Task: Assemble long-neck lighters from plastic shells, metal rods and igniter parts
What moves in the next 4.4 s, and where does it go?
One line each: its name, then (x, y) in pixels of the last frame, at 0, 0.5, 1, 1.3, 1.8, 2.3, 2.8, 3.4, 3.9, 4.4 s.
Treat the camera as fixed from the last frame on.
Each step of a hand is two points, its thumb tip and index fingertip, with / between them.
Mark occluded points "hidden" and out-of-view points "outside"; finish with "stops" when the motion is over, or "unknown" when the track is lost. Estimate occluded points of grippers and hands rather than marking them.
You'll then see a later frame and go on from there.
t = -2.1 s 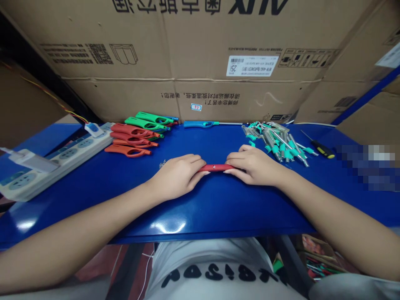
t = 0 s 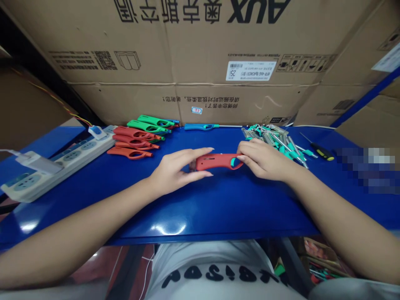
red long-neck lighter: (219, 162) (217, 168) (215, 174) (218, 165) (213, 173) (208, 163) (209, 171) (210, 172) (213, 174) (212, 171)
left hand: (210, 175)/(213, 154) (210, 176)/(207, 167) (214, 180)/(215, 172) (210, 172)/(211, 166) (209, 180)/(210, 174) (201, 170)/(204, 162) (214, 174)/(209, 184) (209, 179)/(214, 164) (202, 178)/(203, 173) (208, 179)/(208, 167)
right hand: (237, 158)/(242, 162) (234, 169)/(229, 171) (223, 178)/(222, 174) (229, 171)/(225, 168) (223, 176)/(222, 170) (240, 160)/(241, 157) (229, 171)/(225, 168) (227, 169)/(226, 167) (229, 173)/(230, 173) (229, 171)/(231, 171)

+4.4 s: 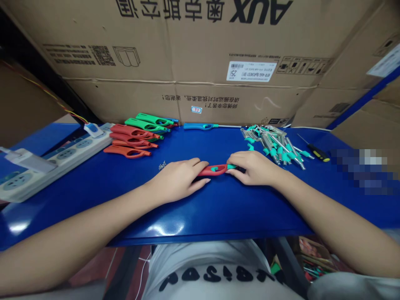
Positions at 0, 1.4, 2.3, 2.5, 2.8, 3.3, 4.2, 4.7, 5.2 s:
red long-neck lighter: (211, 171) (222, 174) (215, 180) (216, 179) (221, 172) (225, 171) (229, 171) (224, 172) (221, 172)
black and yellow screwdriver: (316, 151) (320, 109) (194, 162) (196, 157) (216, 136) (242, 133) (240, 127) (222, 127) (227, 130)
small metal screw: hidden hidden hidden (167, 159) (182, 145) (206, 161) (213, 170) (211, 171) (209, 171)
left hand: (207, 179)/(207, 167) (206, 185)/(207, 175) (198, 190)/(213, 176) (202, 187)/(213, 177) (208, 181)/(217, 173) (211, 166)/(211, 163) (215, 173)/(215, 175) (215, 176)/(214, 178) (212, 182)/(214, 165)
right hand: (228, 171)/(230, 171) (311, 117)/(313, 117) (194, 159)/(194, 162) (196, 155)/(197, 157) (219, 129)/(220, 134) (245, 112)/(241, 128) (216, 137)/(224, 104) (207, 148)/(210, 107) (212, 142)/(220, 107)

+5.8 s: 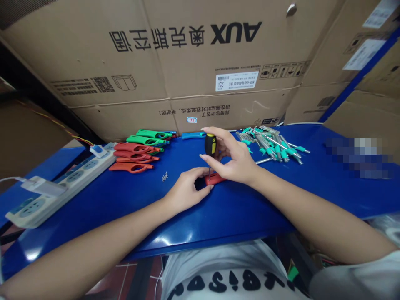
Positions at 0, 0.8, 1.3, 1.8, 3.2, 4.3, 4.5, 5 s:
black and yellow screwdriver: (210, 149) (208, 155) (212, 155) (210, 159) (207, 158) (207, 157) (207, 159) (212, 159)
left hand: (210, 186)/(215, 175) (211, 185)/(212, 183) (210, 185)/(213, 183) stops
right hand: (205, 159)/(204, 131) (203, 165)/(196, 140) (205, 161)/(200, 141) (212, 159)/(198, 141) (205, 161)/(194, 145) (213, 152)/(193, 144) (204, 161)/(196, 151) (202, 168)/(198, 151)

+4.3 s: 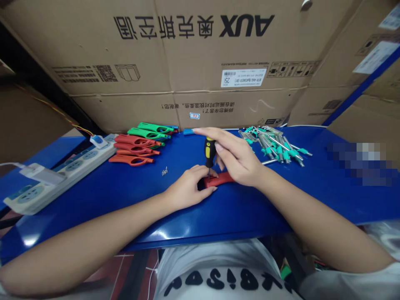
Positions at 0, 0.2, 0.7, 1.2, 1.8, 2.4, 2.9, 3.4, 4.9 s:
right hand: (216, 148)/(196, 139) (207, 157)/(199, 146) (204, 164)/(201, 147) (209, 156)/(202, 146) (211, 150)/(193, 146) (208, 155)/(195, 141) (206, 156)/(200, 147) (206, 157)/(202, 155) (210, 155)/(194, 150)

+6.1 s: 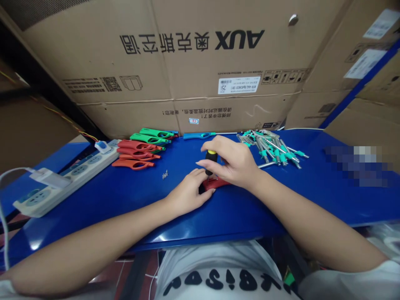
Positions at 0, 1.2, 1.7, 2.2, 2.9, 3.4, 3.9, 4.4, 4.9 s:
red long-neck lighter: (217, 183) (217, 183) (220, 181) (221, 182) (197, 157) (196, 144) (199, 140) stops
black and yellow screwdriver: (211, 161) (206, 161) (209, 155) (216, 157) (314, 124) (296, 134) (292, 139) (297, 139) (295, 135)
green plastic lighter shell: (149, 138) (149, 138) (149, 138) (149, 138) (149, 138) (149, 138) (149, 138) (149, 138) (137, 136)
left hand: (212, 189)/(215, 183) (212, 188)/(215, 183) (213, 188)/(216, 183) (213, 189)/(215, 182) (183, 159)/(190, 153) (181, 148)/(189, 145) (189, 143)/(191, 141) (174, 136)/(169, 133) (170, 142)/(163, 139)
right hand: (201, 161)/(199, 153) (205, 162)/(195, 156) (207, 151)/(192, 140) (202, 157)/(202, 145) (304, 121)/(305, 121) (292, 138)/(288, 136) (291, 146)/(284, 144) (296, 146)/(289, 143) (288, 136)/(287, 138)

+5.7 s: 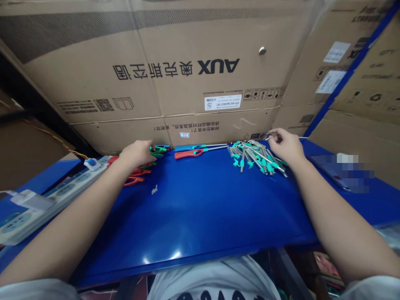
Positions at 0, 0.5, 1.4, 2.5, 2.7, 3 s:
green plastic lighter shell: (154, 153) (155, 154) (197, 180) (198, 185) stops
left hand: (154, 159)/(153, 150) (152, 156)/(155, 152) (208, 189)/(214, 187) (197, 194)/(198, 180) (198, 195)/(198, 182) (198, 195)/(198, 183)
right hand: (270, 139)/(267, 136) (263, 141)/(259, 139) (216, 191)/(211, 177) (220, 192)/(222, 187) stops

